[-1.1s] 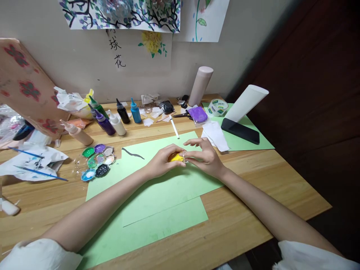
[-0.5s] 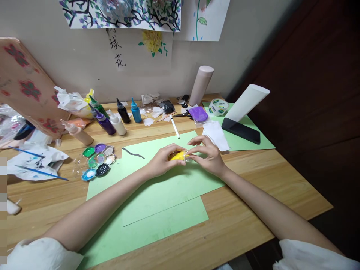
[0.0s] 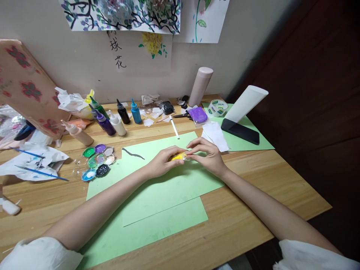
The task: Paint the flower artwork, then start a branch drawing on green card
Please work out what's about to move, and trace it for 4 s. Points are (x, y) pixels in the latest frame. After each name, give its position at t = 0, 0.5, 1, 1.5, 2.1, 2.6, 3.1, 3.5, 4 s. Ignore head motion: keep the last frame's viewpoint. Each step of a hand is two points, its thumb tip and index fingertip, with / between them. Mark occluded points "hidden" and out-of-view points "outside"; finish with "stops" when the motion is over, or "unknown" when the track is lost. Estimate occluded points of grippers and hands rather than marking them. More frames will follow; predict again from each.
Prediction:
yellow clay packet: (178, 157) (175, 157) (177, 156) (176, 154) (179, 154) (181, 162) (181, 165) (177, 167) (179, 153)
left hand: (186, 161)/(189, 154) (179, 147)/(185, 151) (186, 159)/(188, 155) (183, 153)/(185, 153) (185, 156)/(186, 156) (179, 148)/(181, 156) (181, 151)/(179, 156) (181, 154)/(177, 158) (170, 142)/(173, 145)
right hand: (187, 155)/(185, 154) (185, 158)/(177, 148) (185, 152)/(183, 152) (187, 150)/(184, 146) (188, 147)/(186, 149) (185, 150)/(186, 148) (184, 154)/(186, 156) (182, 158)/(193, 165) (187, 144)/(192, 154)

